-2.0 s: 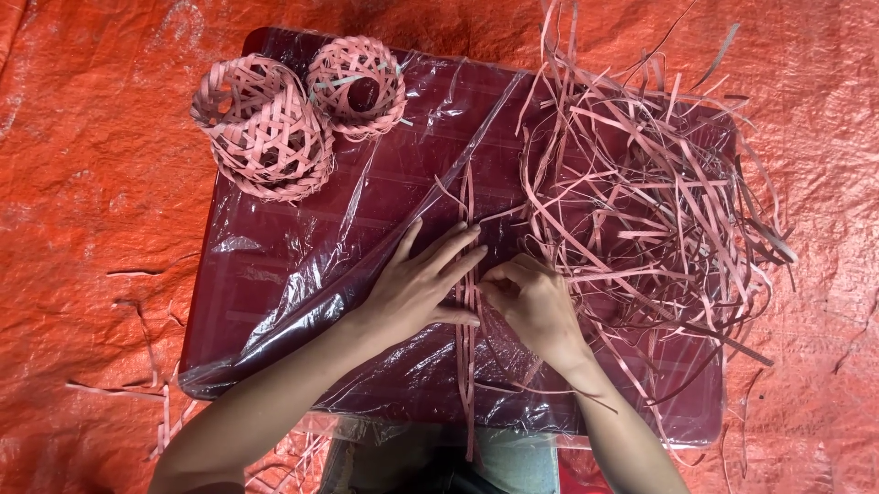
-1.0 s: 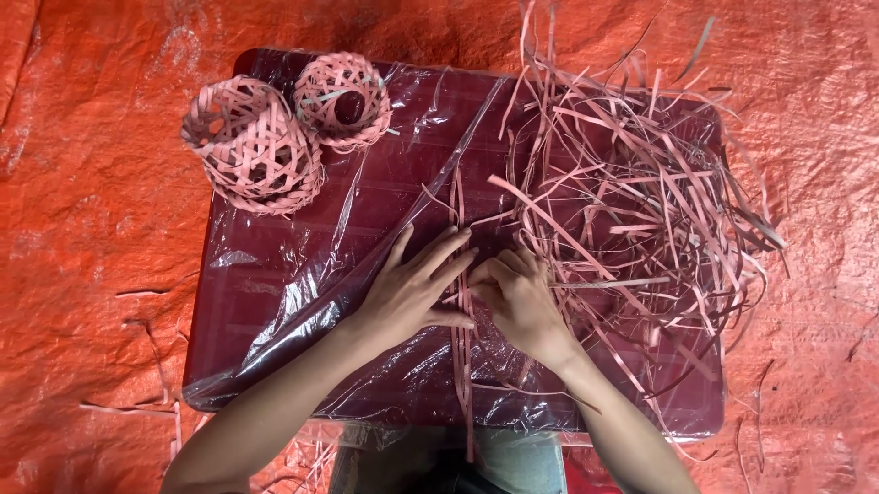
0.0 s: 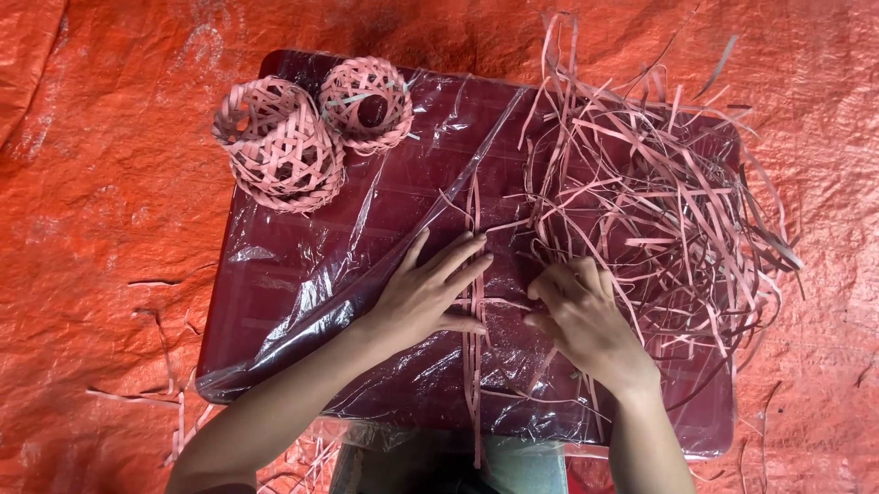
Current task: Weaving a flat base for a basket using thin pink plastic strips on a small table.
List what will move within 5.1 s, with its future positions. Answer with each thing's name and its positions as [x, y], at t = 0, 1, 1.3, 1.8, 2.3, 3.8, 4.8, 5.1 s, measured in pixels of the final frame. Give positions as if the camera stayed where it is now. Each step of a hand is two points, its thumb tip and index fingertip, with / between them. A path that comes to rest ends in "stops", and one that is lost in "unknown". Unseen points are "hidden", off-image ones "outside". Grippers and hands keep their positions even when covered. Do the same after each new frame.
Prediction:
thin pink plastic strip: [519, 306] [509, 306] [503, 306] stops
left hand: [488, 334]/[491, 257] [483, 332]/[494, 254] [483, 335]/[494, 258] [489, 336]/[491, 262] [485, 346]/[495, 257] [459, 318]/[461, 243] [471, 312]/[456, 263] [473, 316]/[461, 264]
right hand: [533, 319]/[538, 304] [508, 308]/[505, 315] [495, 304]/[498, 306] [487, 313]/[481, 307] [480, 323]/[475, 303] [480, 319]/[483, 311] stops

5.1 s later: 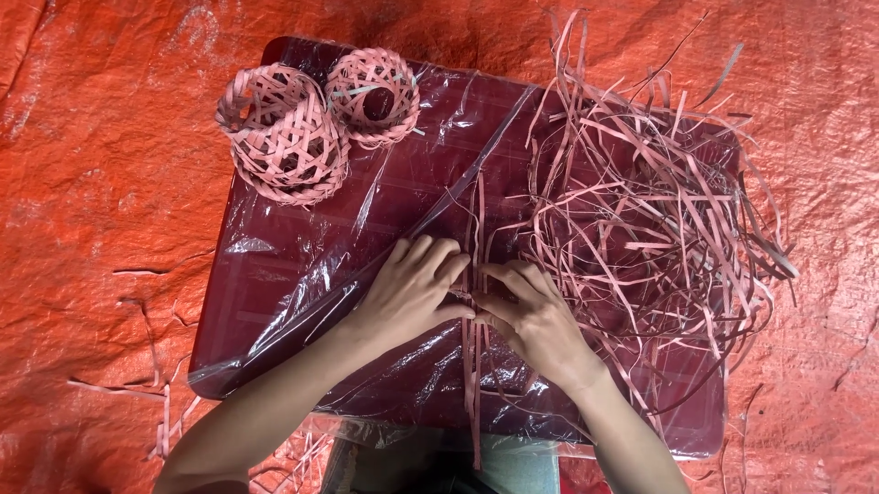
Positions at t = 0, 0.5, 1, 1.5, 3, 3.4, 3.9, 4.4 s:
left hand: [472, 315]/[462, 262] [477, 326]/[459, 276] [476, 329]/[457, 263] [447, 302]/[452, 250] [449, 335]/[470, 318] [463, 335]/[473, 315] stops
right hand: [478, 323]/[480, 311] [476, 322]/[478, 308] [470, 323]/[464, 298] [473, 329]/[464, 303] [491, 315]/[468, 302] [477, 325]/[466, 295] [475, 329]/[467, 291] [512, 314]/[468, 293]

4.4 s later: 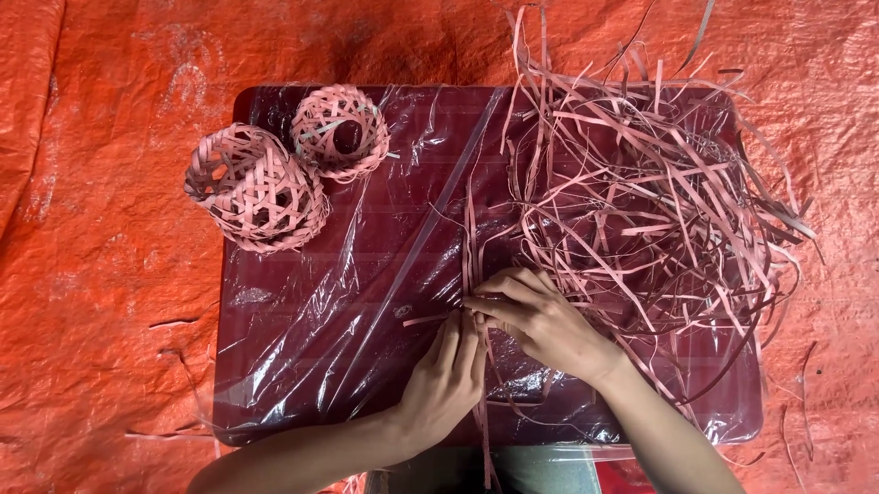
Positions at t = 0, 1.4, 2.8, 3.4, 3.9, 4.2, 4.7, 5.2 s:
thin pink plastic strip: hidden hidden [644, 245] [503, 266] [499, 254] [506, 253] [492, 276] [514, 299]
right hand: [517, 319]/[467, 307] [486, 343]/[466, 299] [641, 245]/[643, 240] [518, 276]/[495, 278] [502, 258]/[490, 259] [510, 255]/[503, 256] [491, 277]/[478, 275] [526, 289]/[489, 291]

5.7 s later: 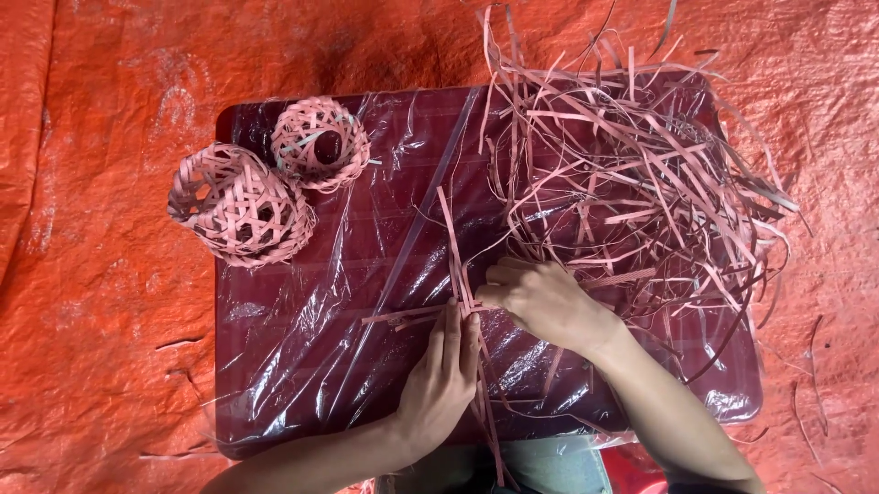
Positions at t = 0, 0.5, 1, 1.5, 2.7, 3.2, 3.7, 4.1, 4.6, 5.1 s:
right hand: [528, 289]/[511, 311] [533, 290]/[479, 285] [523, 293]/[479, 290] [528, 290]/[478, 295] [593, 210]/[585, 206] [562, 222]/[559, 214] [797, 188]/[783, 177] [722, 168]/[742, 154] [540, 222]/[543, 220] [493, 251]/[487, 223]

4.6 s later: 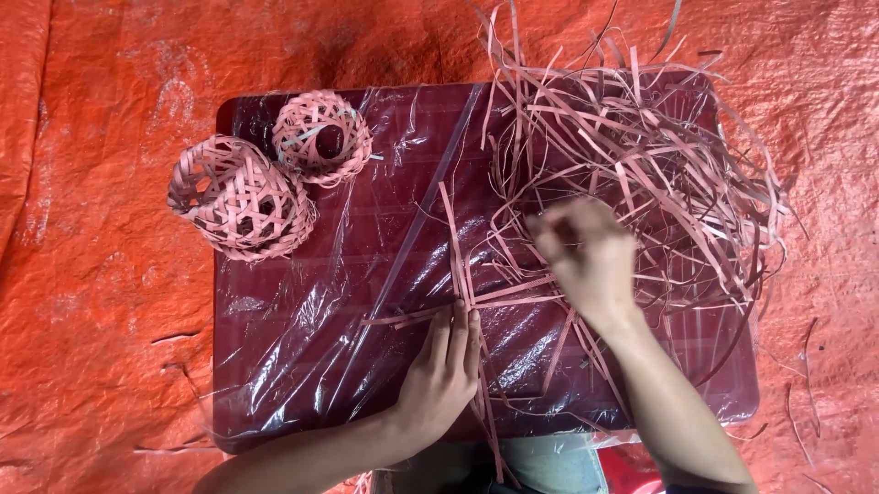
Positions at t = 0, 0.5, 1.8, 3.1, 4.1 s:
right hand: [543, 219]/[546, 217] [496, 247]/[490, 219] outside [534, 223]/[519, 218] [498, 287]/[506, 276]

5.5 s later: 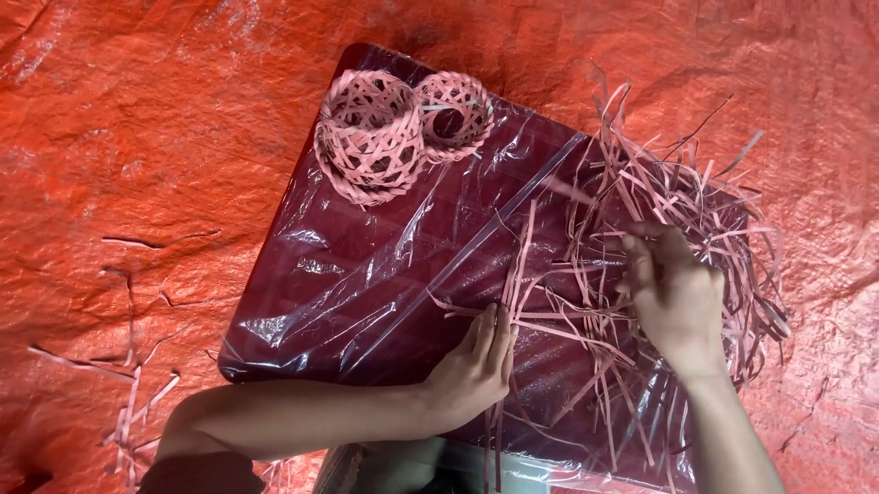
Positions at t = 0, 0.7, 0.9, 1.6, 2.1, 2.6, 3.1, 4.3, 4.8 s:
thin pink plastic strip: [625, 236] [543, 271] [543, 262] [550, 257] [538, 263] [522, 260] [529, 259] [577, 261] [551, 272]
right hand: [635, 247]/[630, 240] [547, 273]/[546, 279] [542, 264]/[540, 274] [552, 256]/[537, 262] [539, 264]/[533, 265] [526, 263]/[518, 267] [526, 261]/[512, 261] [571, 265]/[570, 256] [541, 281]/[536, 275]

